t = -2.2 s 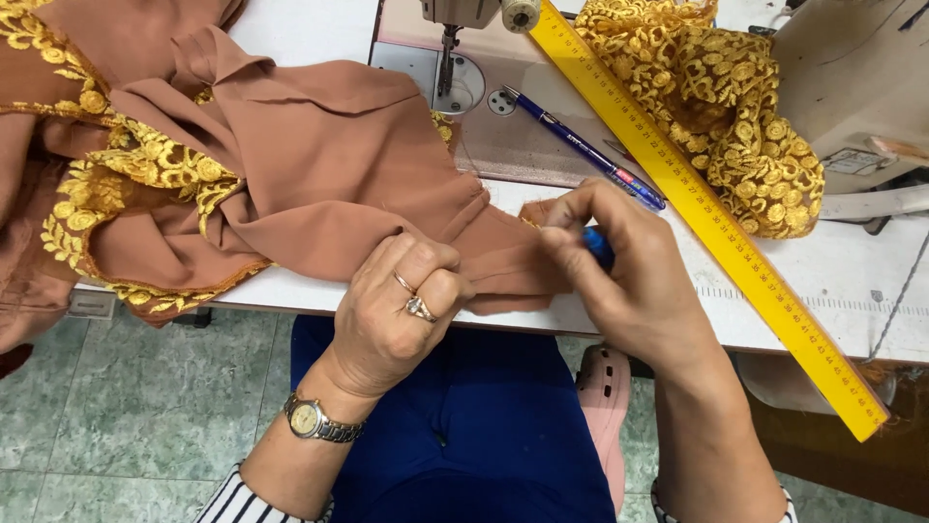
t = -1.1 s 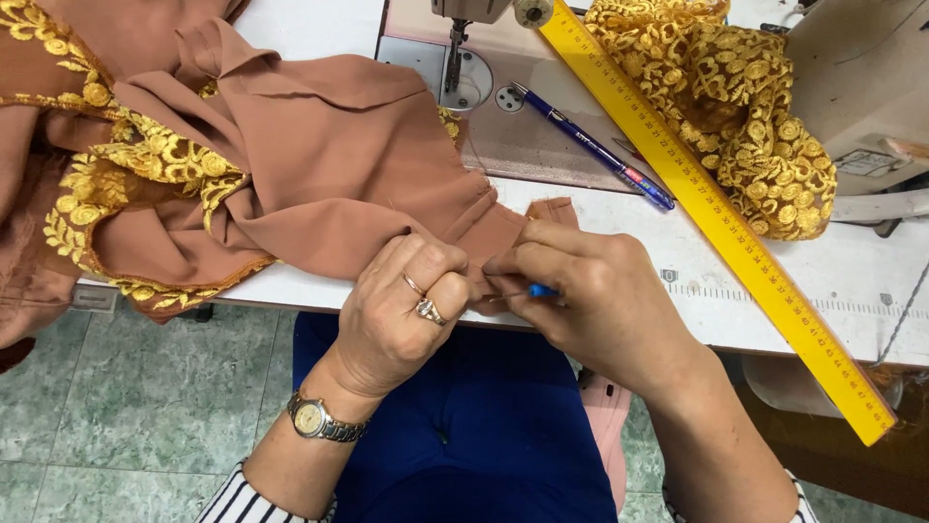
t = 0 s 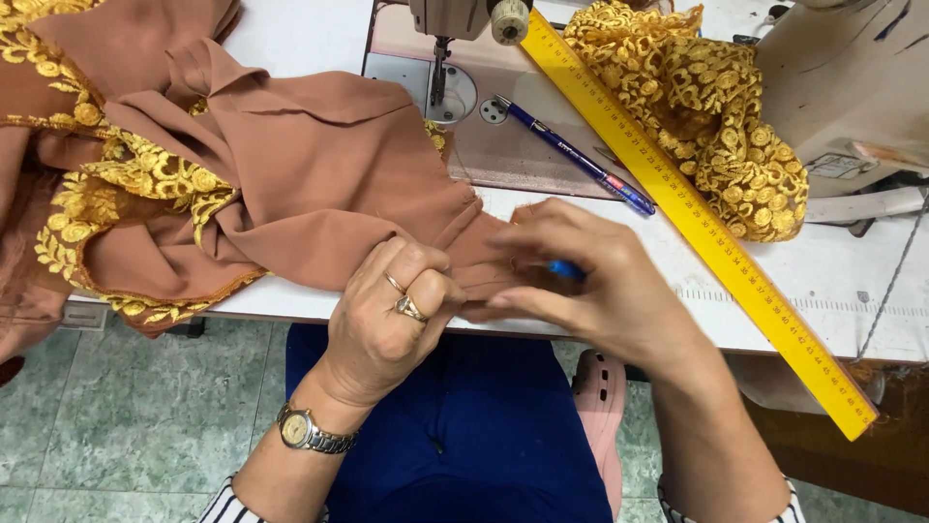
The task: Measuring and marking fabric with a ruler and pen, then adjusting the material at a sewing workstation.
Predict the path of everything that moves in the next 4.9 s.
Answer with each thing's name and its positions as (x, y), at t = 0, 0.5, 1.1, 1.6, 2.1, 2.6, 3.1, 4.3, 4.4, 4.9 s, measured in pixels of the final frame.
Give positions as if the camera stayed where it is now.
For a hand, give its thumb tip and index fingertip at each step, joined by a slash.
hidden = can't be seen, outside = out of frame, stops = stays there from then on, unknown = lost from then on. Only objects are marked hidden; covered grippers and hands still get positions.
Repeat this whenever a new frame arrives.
blue seam ripper: (565, 270) (583, 259) (582, 267) (556, 278) (607, 262) (593, 255) (569, 276) (514, 287) (535, 282) (507, 288)
left hand: (453, 265)/(445, 296) (452, 261)/(439, 298) (438, 266)/(441, 279) (471, 260)/(468, 256) (489, 269)/(504, 253) (480, 252)/(450, 296) (463, 240)/(422, 297) (465, 247)/(425, 306) (464, 247)/(417, 302) (461, 245)/(436, 304)
right hand: (493, 310)/(486, 243) (529, 272)/(541, 272) (528, 278)/(548, 263) (484, 336)/(512, 219) (547, 265)/(532, 258) (535, 251)/(572, 285) (506, 268)/(517, 272) (484, 279)/(492, 286) (491, 278)/(505, 284) (504, 288)/(491, 285)

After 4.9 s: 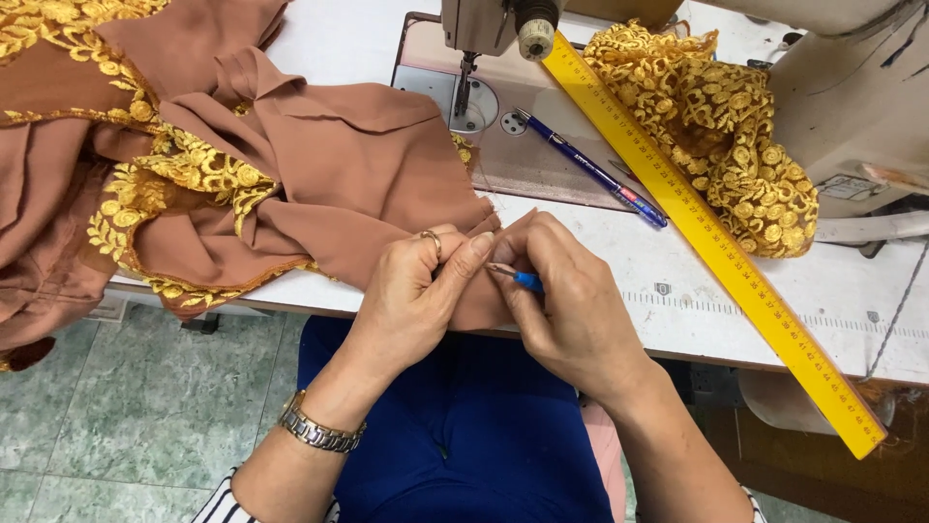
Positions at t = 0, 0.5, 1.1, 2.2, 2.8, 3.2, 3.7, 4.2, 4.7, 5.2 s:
blue seam ripper: (527, 280) (594, 274) (575, 279) (612, 266) (552, 274) (521, 275) (583, 261) (560, 275) (537, 273) (622, 262)
left hand: (485, 239)/(459, 294) (485, 240)/(438, 292) (490, 242)/(445, 291) (486, 258)/(494, 259) (480, 257)/(471, 280) (488, 262)/(469, 288) (468, 261)/(469, 284) (481, 260)/(472, 284) (482, 262)/(469, 288) (495, 263)/(461, 285)
right hand: (523, 281)/(512, 277) (530, 270)/(545, 250) (526, 272)/(542, 277) (558, 270)/(546, 247) (507, 273)/(509, 271) (500, 274)/(521, 287) (531, 258)/(545, 261) (494, 278)/(517, 281) (503, 259)/(513, 267) (560, 259)/(568, 258)

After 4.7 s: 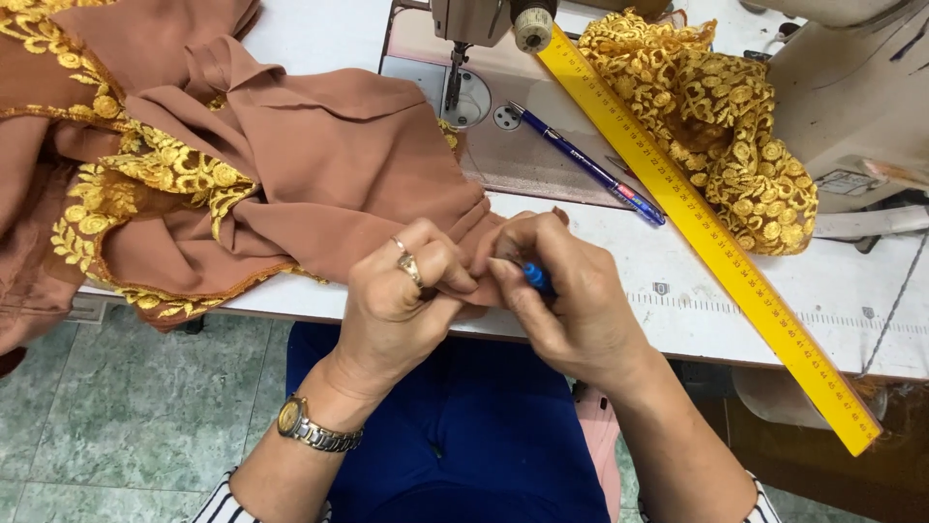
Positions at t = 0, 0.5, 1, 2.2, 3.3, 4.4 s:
blue seam ripper: (536, 276) (623, 263) (555, 273) (564, 265) (584, 263) (583, 281)
left hand: (477, 263)/(464, 291) (491, 265)/(455, 289) (482, 264)/(463, 290) (466, 270)/(481, 244) (511, 240)/(446, 275) (495, 228)/(489, 278)
right hand: (500, 261)/(511, 270) (559, 260)/(567, 259) (487, 286)/(481, 269) (509, 277)/(495, 239) (529, 262)/(542, 279) (532, 270)/(518, 238)

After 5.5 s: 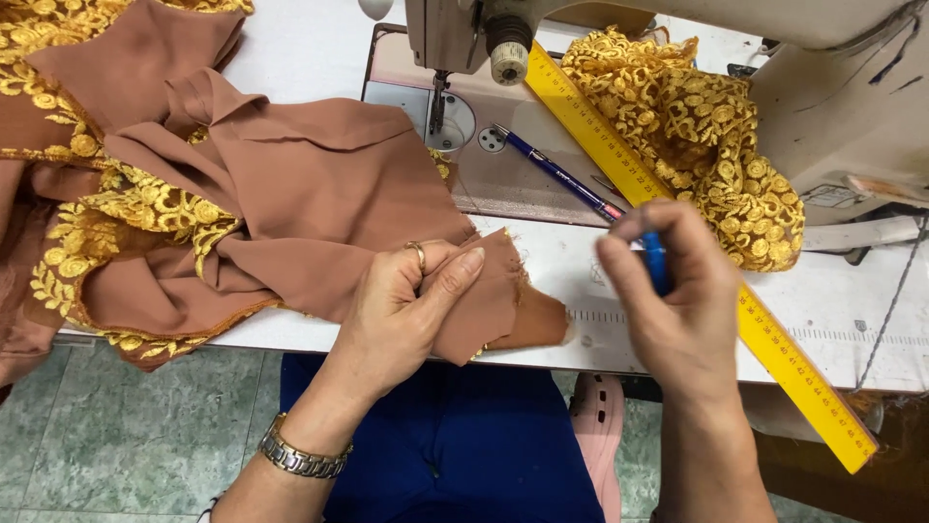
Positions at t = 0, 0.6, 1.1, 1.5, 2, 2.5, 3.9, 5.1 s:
blue seam ripper: (655, 259) (579, 296) (580, 312) (648, 243) (546, 277) (563, 329) (545, 332) (577, 319)
left hand: (478, 252)/(423, 304) (482, 257)/(433, 306) (493, 263)/(440, 312) (450, 250)/(458, 281) (471, 279)/(477, 264) (466, 291)/(466, 311) (466, 291)/(468, 313) (460, 294)/(467, 320)
right hand: (603, 244)/(620, 239) (513, 294)/(526, 292) (537, 308)/(544, 300) (610, 239)/(607, 232) (493, 278)/(489, 262) (509, 308)/(491, 273) (495, 303)/(482, 280) (538, 271)/(520, 249)

